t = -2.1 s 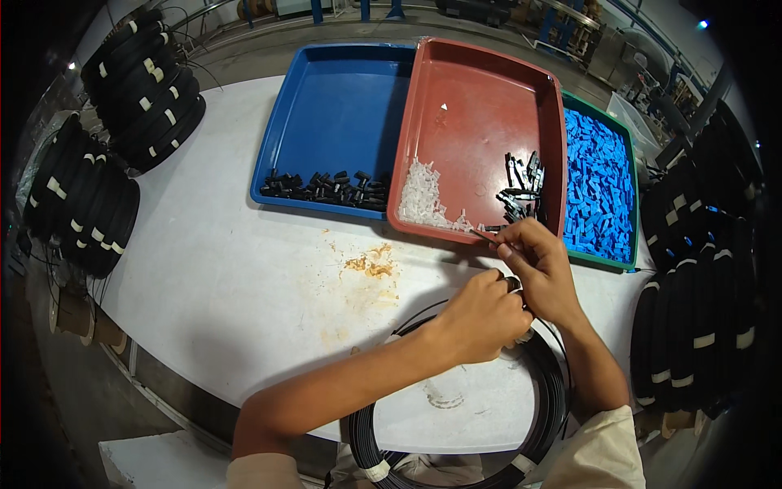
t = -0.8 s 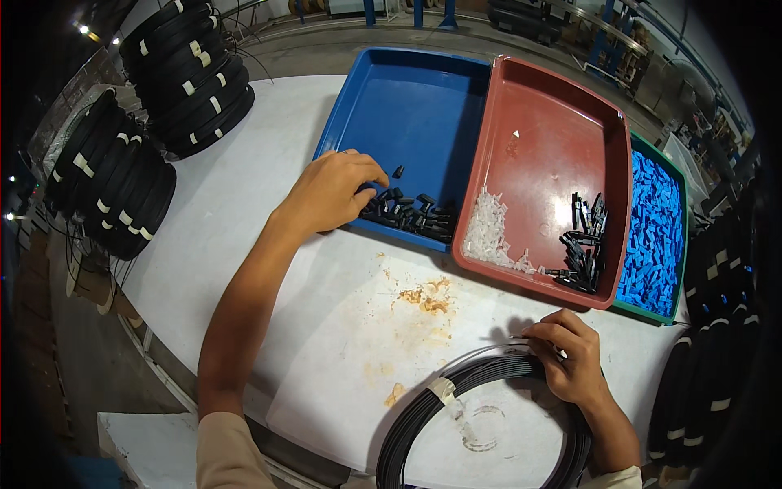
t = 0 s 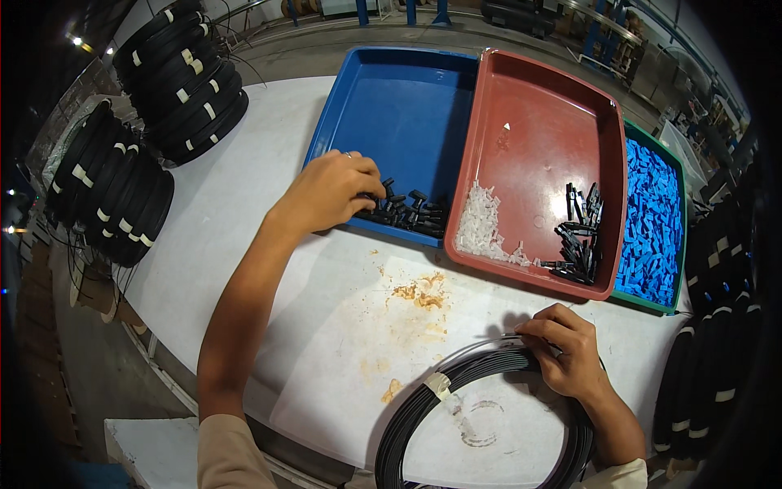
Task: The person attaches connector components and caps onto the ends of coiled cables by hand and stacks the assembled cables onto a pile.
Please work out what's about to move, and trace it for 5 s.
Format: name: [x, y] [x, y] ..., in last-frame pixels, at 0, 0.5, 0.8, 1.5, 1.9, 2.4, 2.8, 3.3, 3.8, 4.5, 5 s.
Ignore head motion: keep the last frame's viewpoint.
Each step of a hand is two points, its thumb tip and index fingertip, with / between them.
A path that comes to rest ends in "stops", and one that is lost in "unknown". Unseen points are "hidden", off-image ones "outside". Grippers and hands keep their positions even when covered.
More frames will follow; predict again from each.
coiled black cable with tape bands: [484, 430] [485, 429] [486, 427] [487, 438] [498, 446] [507, 445] [489, 443] [485, 432] [485, 428] [486, 431] [490, 444]
small black cap: hidden hidden [354, 188] [485, 252] [559, 299] [558, 309] [563, 308] hidden hidden hidden hidden
small black cap: hidden hidden hidden hidden hidden hidden hidden hidden hidden [442, 199] [556, 293]
left hand: [366, 202]/[378, 193] [367, 207]/[369, 199] [365, 197]/[363, 192] [482, 257]/[480, 242] [551, 311]/[553, 291] [546, 319]/[554, 307] [552, 312]/[557, 302] [333, 188]/[342, 179] [403, 208]/[407, 198] [435, 216]/[434, 198] [549, 297]/[555, 284]
right hand: [527, 340]/[520, 329] [527, 345]/[518, 331] [527, 346]/[517, 330] [555, 317]/[551, 308] [579, 315]/[580, 308] [580, 325]/[582, 318] [578, 328]/[578, 321] [571, 332]/[571, 325] [572, 333]/[573, 326] [567, 335]/[567, 327] [577, 321]/[575, 302]

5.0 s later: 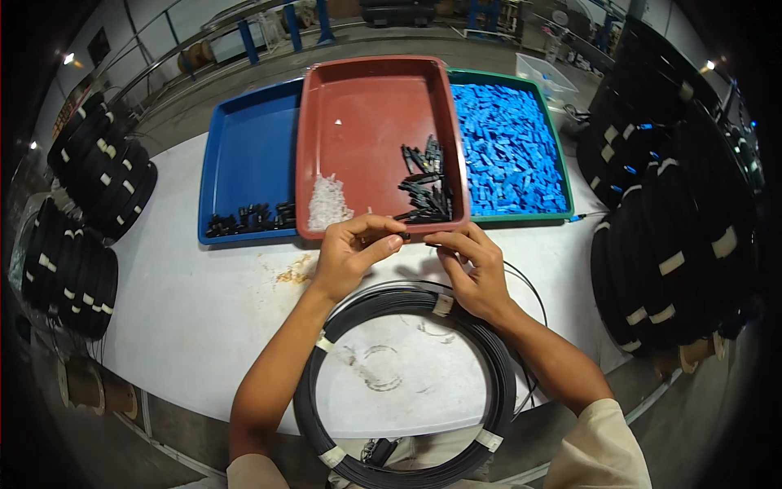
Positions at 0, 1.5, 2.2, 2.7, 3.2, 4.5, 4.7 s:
coiled black cable with tape bands: [404, 389] [409, 386] [408, 388] [409, 388] [410, 386] [413, 373] [412, 371]
small black cap: [402, 236] [409, 265] [415, 269] hidden hidden hidden hidden
left hand: [395, 241]/[400, 229] [402, 275]/[404, 260] [406, 278]/[410, 266] [416, 288]/[420, 275] [409, 286]/[415, 280] [423, 203]/[432, 171] [413, 209]/[426, 192]
right hand: [444, 255]/[429, 238] [440, 267]/[434, 257] [443, 270]/[437, 263] [431, 283]/[428, 266] [428, 291]/[424, 278] [420, 298]/[422, 288] [420, 299]/[422, 289]

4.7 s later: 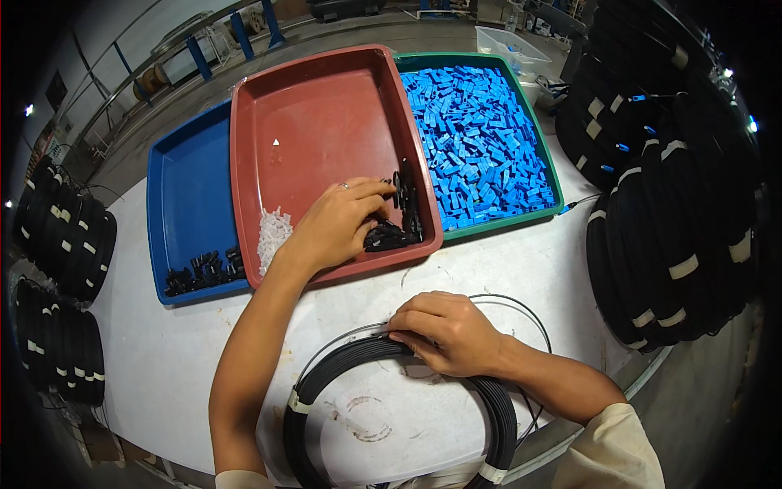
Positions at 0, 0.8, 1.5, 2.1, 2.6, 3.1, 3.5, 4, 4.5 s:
coiled black cable with tape bands: [400, 422] [400, 422] [396, 428] [397, 437] stops
long black connector body: hidden hidden [357, 208] [384, 300] [381, 320] [365, 327] stops
left hand: [376, 229]/[388, 207] [381, 190]/[402, 179] [348, 217]/[355, 212] [372, 319]/[375, 288] [382, 332]/[387, 300] [372, 328]/[385, 302] [369, 325]/[363, 291] [367, 328]/[350, 307] [367, 327]/[346, 310]
right hand: [396, 341]/[397, 330] [398, 340]/[396, 331] [402, 334]/[401, 325] [407, 324]/[399, 319] [408, 328]/[399, 322] [408, 327]/[399, 323] [410, 330]/[394, 326] [411, 316]/[404, 310] [406, 323]/[400, 316]

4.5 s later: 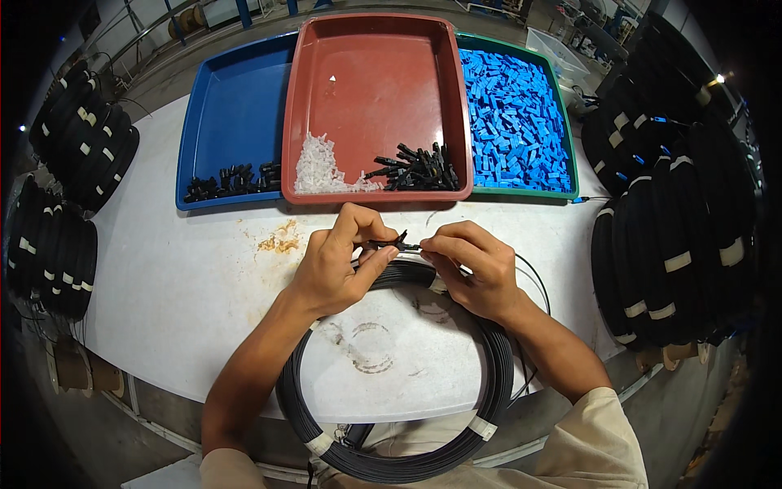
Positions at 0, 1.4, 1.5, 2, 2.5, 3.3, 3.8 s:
long black connector body: [391, 244] [396, 263] [396, 263] [395, 269] [388, 263] [398, 267] [397, 258]
left hand: [391, 252]/[378, 228] [404, 269]/[409, 252] [404, 269]/[408, 254] [407, 277]/[404, 261] [405, 268]/[401, 255] [410, 276]/[410, 257] [403, 268]/[398, 254]
right hand: [428, 256]/[427, 244] [425, 266]/[426, 257] [424, 266]/[426, 258] [421, 274]/[424, 267] [426, 273]/[428, 255] [433, 268]/[432, 256] [430, 264]/[430, 250]

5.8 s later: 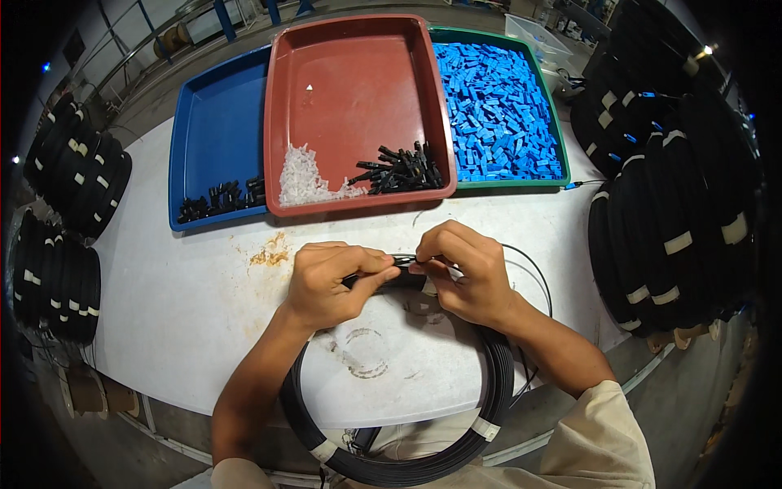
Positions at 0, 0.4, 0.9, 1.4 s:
coiled black cable with tape bands: [396, 379] [401, 376] [402, 367] [400, 353]
long black connector body: [395, 262] [367, 269] hidden hidden
left hand: [390, 273]/[381, 267] [361, 264]/[355, 261] [390, 176]/[394, 169] [396, 167]/[415, 159]
right hand: [426, 270]/[424, 259] [426, 247]/[418, 239] [416, 266]/[397, 248] [421, 276]/[393, 246]

